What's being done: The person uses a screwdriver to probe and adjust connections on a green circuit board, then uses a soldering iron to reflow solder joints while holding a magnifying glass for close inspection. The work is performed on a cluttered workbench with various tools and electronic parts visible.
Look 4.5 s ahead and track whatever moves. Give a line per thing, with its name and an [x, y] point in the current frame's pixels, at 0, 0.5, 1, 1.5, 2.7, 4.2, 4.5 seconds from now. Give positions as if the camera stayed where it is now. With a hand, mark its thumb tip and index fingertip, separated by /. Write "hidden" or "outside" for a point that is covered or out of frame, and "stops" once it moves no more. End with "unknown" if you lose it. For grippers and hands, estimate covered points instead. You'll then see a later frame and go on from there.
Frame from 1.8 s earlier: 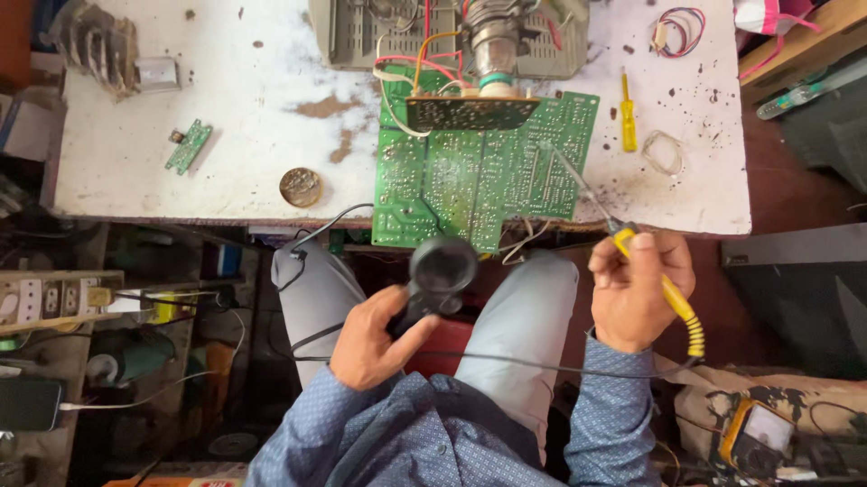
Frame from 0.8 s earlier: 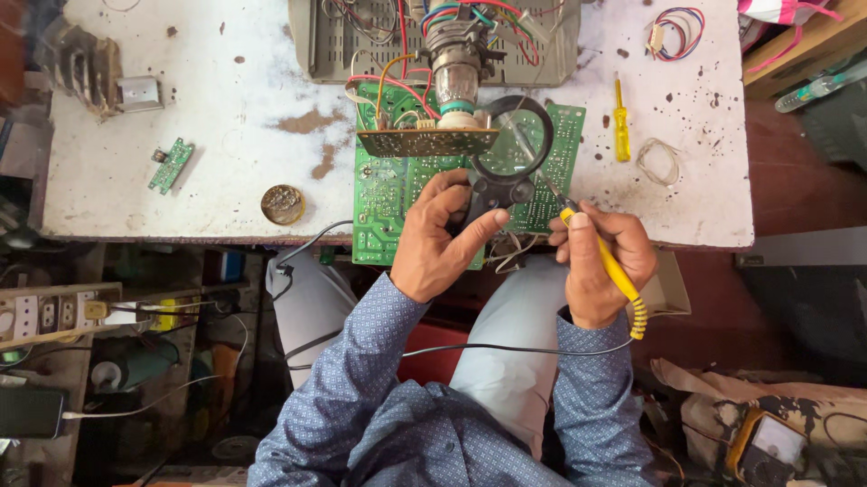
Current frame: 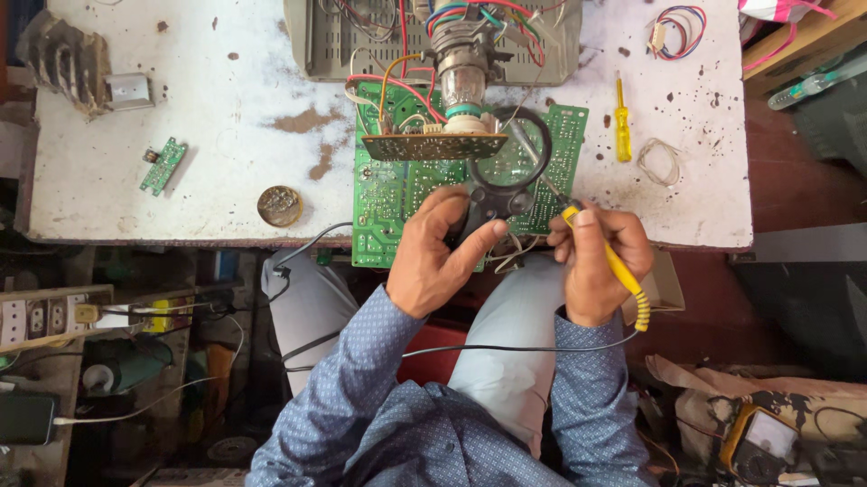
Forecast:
black magnifying glass: [497, 199] [436, 267] [430, 249] [435, 246] [292, 131] [307, 132] [307, 132]
yellow-handled soldering iron: [574, 216] [575, 207] [661, 254] [675, 267] [592, 237] [569, 221] [570, 219]
left hand: [499, 229]/[468, 225] [441, 286]/[407, 296] [438, 273]/[437, 268] [444, 264]/[444, 254] [325, 163]/[285, 143] [365, 171]/[372, 146] [364, 169]/[377, 148]
right hand: [587, 215]/[584, 216] [599, 204]/[588, 211] [684, 256]/[665, 258] [696, 266]/[679, 265] [604, 239]/[605, 225] [577, 221]/[580, 212] [582, 219]/[581, 213]

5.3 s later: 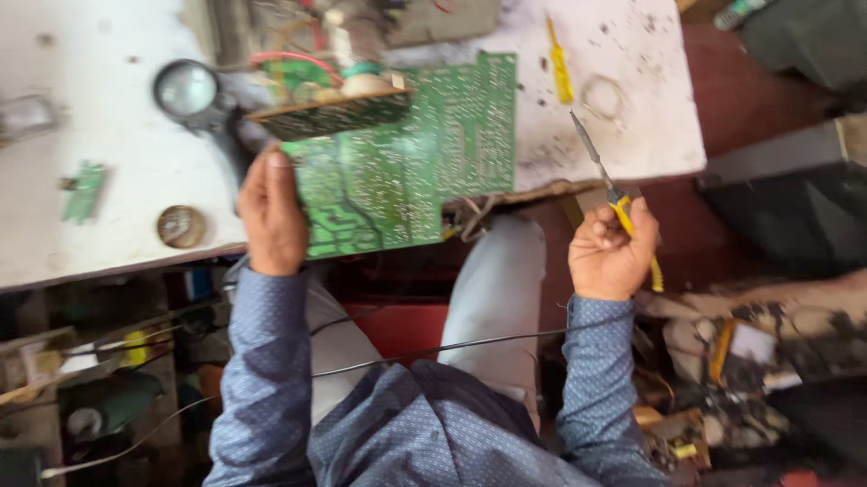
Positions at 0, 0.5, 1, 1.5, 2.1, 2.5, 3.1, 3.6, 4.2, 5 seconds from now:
yellow-handled soldering iron: [620, 206] [630, 222] [516, 186] [498, 178] [504, 177] [601, 208] [626, 219] [299, 234] [248, 246] [518, 178]
left hand: [275, 158]/[292, 155] [273, 151]/[291, 130] [290, 165]/[302, 144] [289, 165]/[300, 143] [289, 163]/[300, 144] [286, 160]/[300, 141] [286, 165]/[300, 144] [298, 172]/[288, 142] [243, 198]/[271, 161] [296, 170]/[302, 142]
right hand: [643, 203]/[623, 215] [657, 218]/[636, 221] [523, 187]/[527, 170] [505, 177]/[506, 166] [514, 172]/[513, 168] [625, 202]/[608, 207] [647, 218]/[635, 222] [302, 225]/[303, 218] [238, 250]/[246, 240] [526, 178]/[527, 167]

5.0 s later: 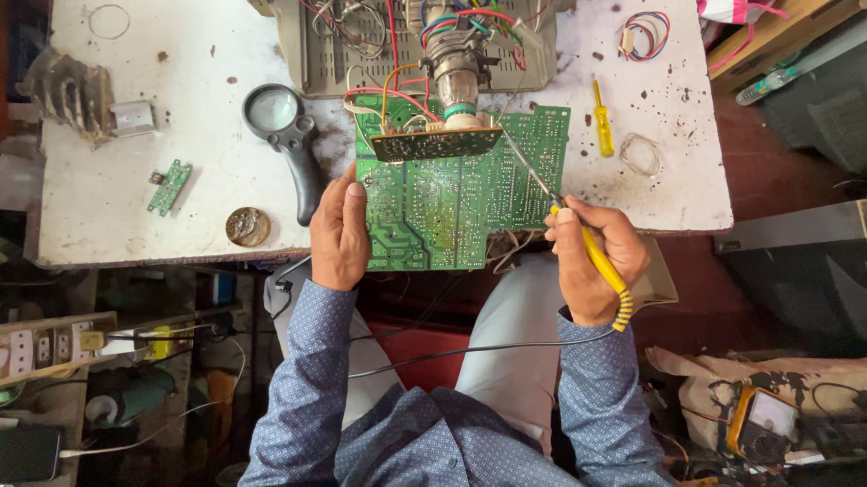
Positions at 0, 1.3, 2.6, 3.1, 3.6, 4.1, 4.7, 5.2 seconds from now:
yellow-handled soldering iron: [561, 212] [564, 211] [609, 232] [565, 209] [559, 209] [562, 210] [566, 212] [649, 261]
right hand: [569, 214]/[570, 203] [580, 206]/[575, 214] [625, 233]/[620, 229] [566, 213]/[573, 201] [559, 212]/[569, 199] [567, 212]/[571, 201] [580, 210]/[577, 203] [671, 258]/[654, 263]

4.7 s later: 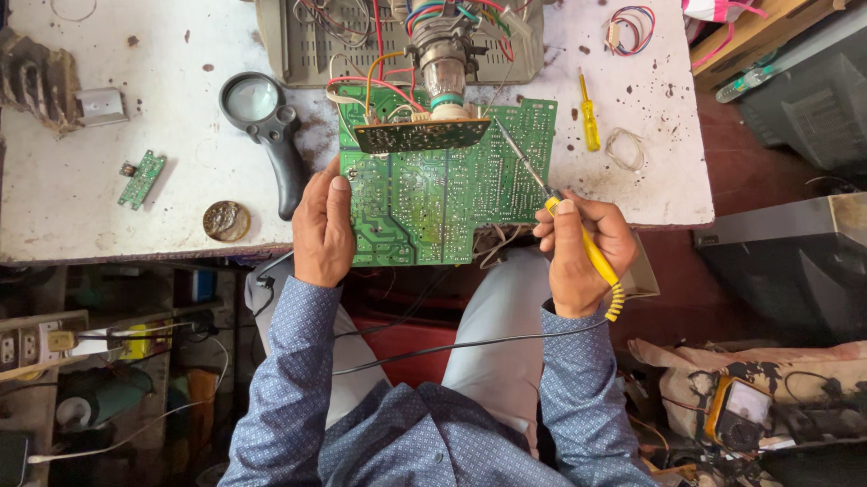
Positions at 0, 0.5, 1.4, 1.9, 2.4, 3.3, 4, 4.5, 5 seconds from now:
yellow-handled soldering iron: [554, 206] [636, 256] [634, 247] [571, 203] [562, 200] [567, 199] [621, 233] [629, 250] [388, 246]
right hand: [568, 203]/[565, 197] [657, 252]/[641, 258] [653, 248]/[640, 247] [577, 203]/[579, 189] [569, 199]/[571, 188] [578, 197]/[574, 189] [643, 232]/[629, 234] [650, 255]/[634, 254] [400, 246]/[393, 227]

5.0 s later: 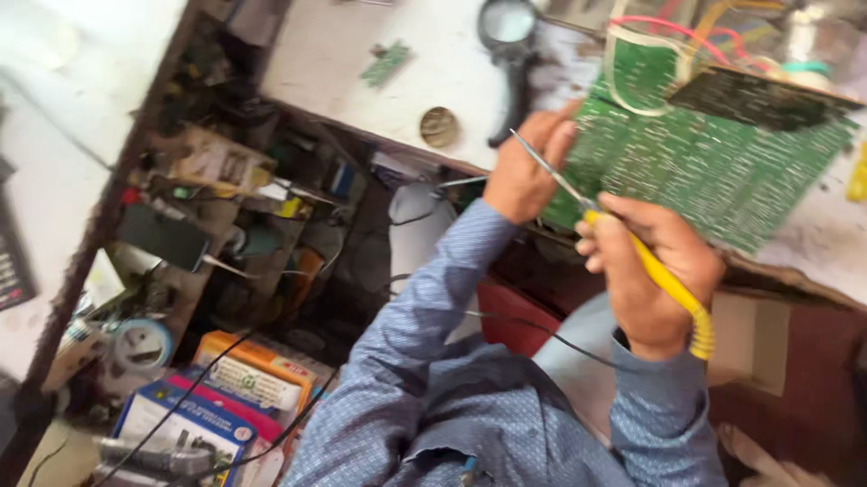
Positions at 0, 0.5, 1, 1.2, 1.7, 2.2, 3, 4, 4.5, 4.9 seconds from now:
yellow-handled soldering iron: [597, 219] [488, 167] [730, 271] [802, 268] [793, 256] [789, 254] [829, 336] [834, 292] [823, 281] [810, 284]
left hand: [562, 137]/[567, 109] [469, 154]/[531, 127] [564, 131]/[574, 111] [561, 131]/[571, 110] [561, 131]/[571, 111] [561, 130]/[570, 111] [561, 130]/[571, 110] [552, 130]/[559, 112] stops
right hand: [613, 225]/[612, 203] [466, 154]/[477, 143] [752, 271]/[734, 260] [812, 276]/[816, 264] [800, 261]/[806, 250] [796, 261]/[802, 250] [859, 350]/[833, 343] [850, 300]/[857, 287] [848, 291]/[842, 281] [825, 294]/[833, 280]

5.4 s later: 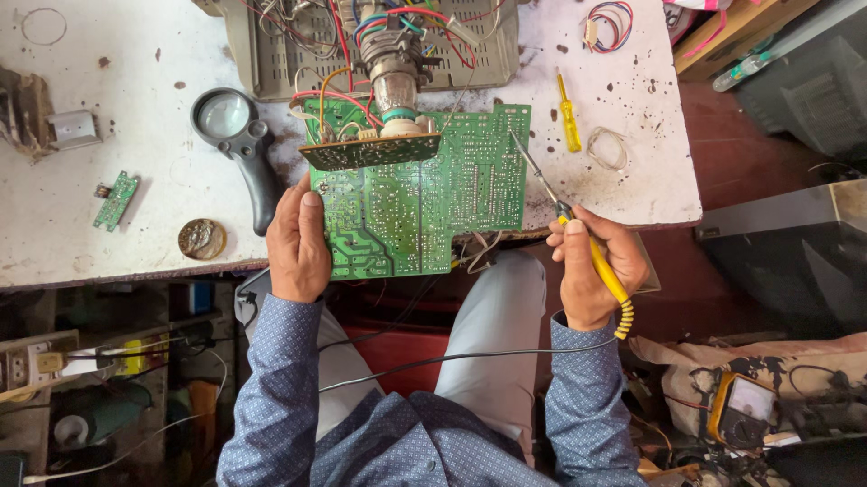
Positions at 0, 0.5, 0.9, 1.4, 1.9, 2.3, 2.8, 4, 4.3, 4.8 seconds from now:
yellow-handled soldering iron: [566, 222] [575, 218] [575, 213] [617, 252] [625, 253] [565, 225] [563, 218] [624, 254] [623, 259] [550, 258]
right hand: [576, 224]/[578, 210] [594, 218]/[587, 216] [595, 210]/[582, 219] [633, 247]/[617, 258] [649, 253]/[631, 253] [575, 229]/[579, 216] [571, 219]/[573, 210] [642, 249]/[626, 252] [639, 260]/[623, 260] [572, 259]/[556, 245]

